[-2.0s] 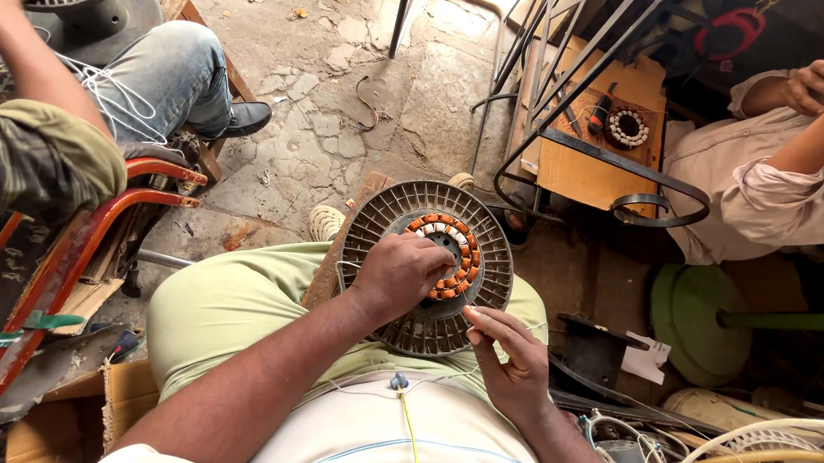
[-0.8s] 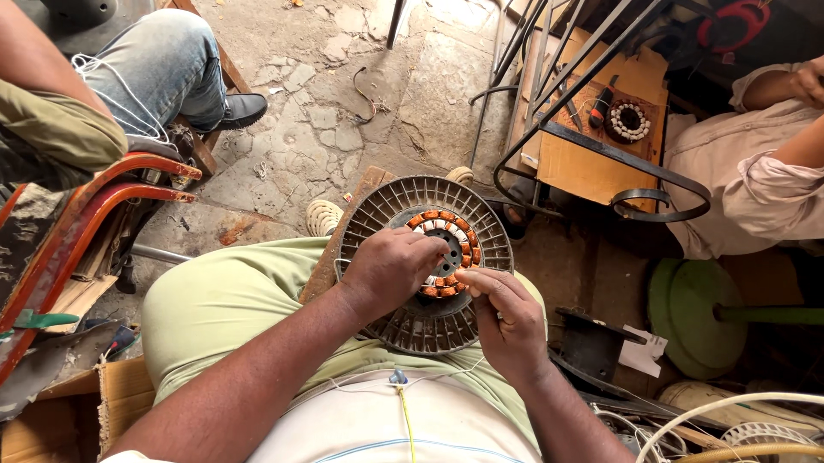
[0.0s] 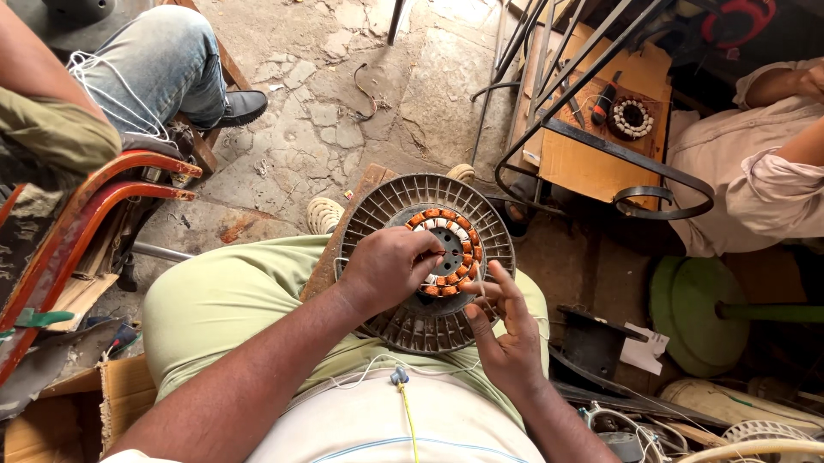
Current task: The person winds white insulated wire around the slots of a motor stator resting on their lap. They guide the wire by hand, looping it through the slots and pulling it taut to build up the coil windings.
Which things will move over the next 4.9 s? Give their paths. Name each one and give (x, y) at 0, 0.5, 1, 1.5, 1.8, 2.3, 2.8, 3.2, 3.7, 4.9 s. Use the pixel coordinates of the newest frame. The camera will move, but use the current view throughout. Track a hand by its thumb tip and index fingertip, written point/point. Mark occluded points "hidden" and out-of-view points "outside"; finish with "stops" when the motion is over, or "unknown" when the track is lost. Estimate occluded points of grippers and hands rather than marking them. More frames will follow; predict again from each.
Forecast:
white insulated wire: (471, 283) (473, 289) (474, 289) (477, 290) (478, 291) (473, 295) (455, 278) (456, 282) (461, 275) (447, 298)
left hand: (441, 261)/(435, 252) (443, 256)/(436, 247) (450, 258)/(446, 248) (449, 262)/(445, 253) (449, 265)/(445, 253) (446, 266)/(442, 256) (446, 271)/(444, 263) (448, 274)/(444, 267) (449, 273)/(445, 266) (426, 235)/(433, 238)
right hand: (469, 310)/(491, 265) (456, 318)/(460, 288) (459, 315)/(461, 289) (460, 314)/(462, 290) (461, 314)/(462, 290) (468, 319)/(457, 300) (452, 302)/(450, 285) (449, 302)/(447, 289) (448, 297)/(450, 288) (461, 349)/(458, 352)

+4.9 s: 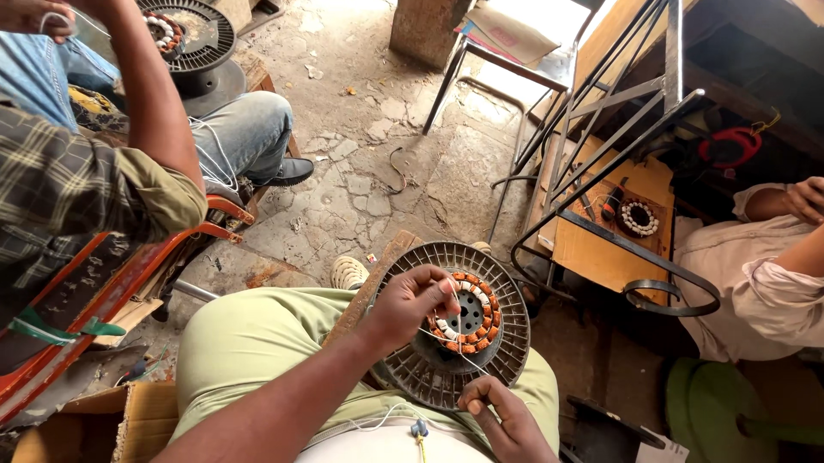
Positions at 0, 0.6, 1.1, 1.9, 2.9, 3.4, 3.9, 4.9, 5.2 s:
white insulated wire: (460, 350) (457, 348) (455, 348) (462, 354) (385, 276) (419, 317) (475, 354) (549, 392) (553, 410)
left hand: (448, 285)/(455, 289) (435, 312)/(431, 309) (451, 367)/(441, 353) (458, 350)/(462, 346) (161, 176)/(204, 183) (338, 248)/(308, 222) (448, 363)/(471, 319) (450, 365)/(465, 327) (451, 366)/(465, 328)
right hand: (471, 402)/(467, 405) (469, 402)/(466, 406) (486, 433)/(483, 437) (544, 462)/outside (542, 445)/(534, 453) (558, 387)/(557, 367) (475, 377)/(471, 367) outside outside

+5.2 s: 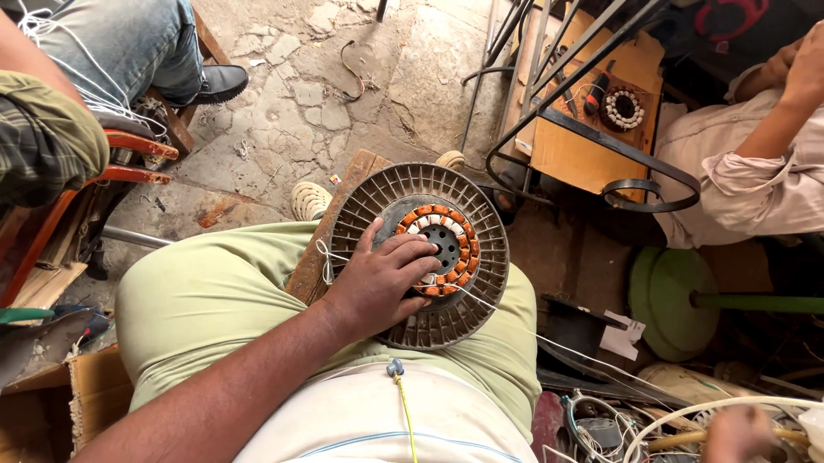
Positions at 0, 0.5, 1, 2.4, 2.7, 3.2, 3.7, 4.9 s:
white insulated wire: (528, 331) (475, 297) (465, 288) (480, 290) (526, 308) (469, 284) (464, 283) (463, 294)
left hand: (423, 305)/(436, 265) (422, 303)/(435, 262) (425, 304)/(438, 263) (423, 299)/(435, 260) (422, 300)/(435, 262) (437, 301)/(436, 262) (446, 286)/(434, 260) (442, 267)/(432, 260)
right hand: (742, 385)/(737, 386) (476, 231)/(478, 217) (474, 286)/(489, 266) (518, 304)/(522, 303) (633, 310)/(646, 303) (469, 289)/(481, 278) (464, 289)/(471, 284) (475, 313)/(477, 310)

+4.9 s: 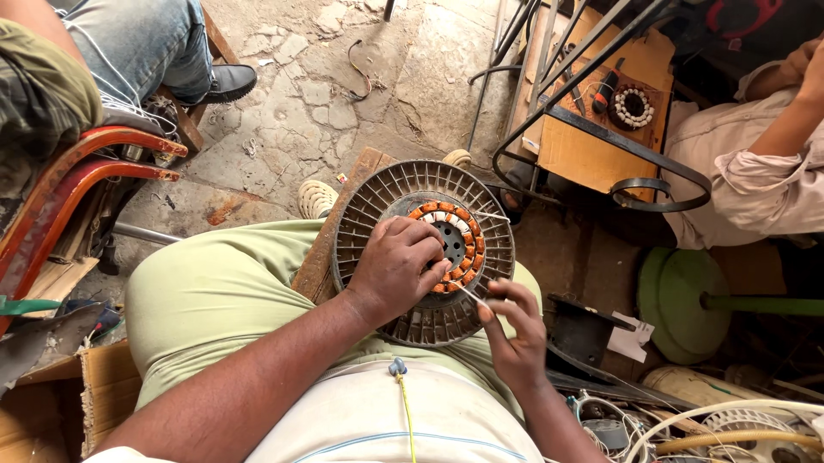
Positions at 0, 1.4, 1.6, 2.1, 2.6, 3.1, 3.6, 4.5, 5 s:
white insulated wire: (469, 293) (444, 301) (444, 301) (442, 300) (442, 300) (441, 300) (443, 301) (445, 309) (452, 319)
left hand: (448, 266)/(438, 259) (433, 306)/(446, 270) (433, 306)/(447, 269) (432, 305)/(443, 270) (432, 304)/(445, 269) (434, 303)/(447, 272) (433, 302)/(446, 270) (442, 289)/(442, 273) (440, 283)/(441, 275)
right hand: (480, 313)/(482, 310) (458, 337)/(452, 350) (449, 342)/(447, 352) (448, 343)/(447, 349) (445, 344)/(438, 354) (456, 342)/(443, 357) (454, 349)/(452, 365) (442, 369)/(448, 361) (488, 228)/(491, 208)

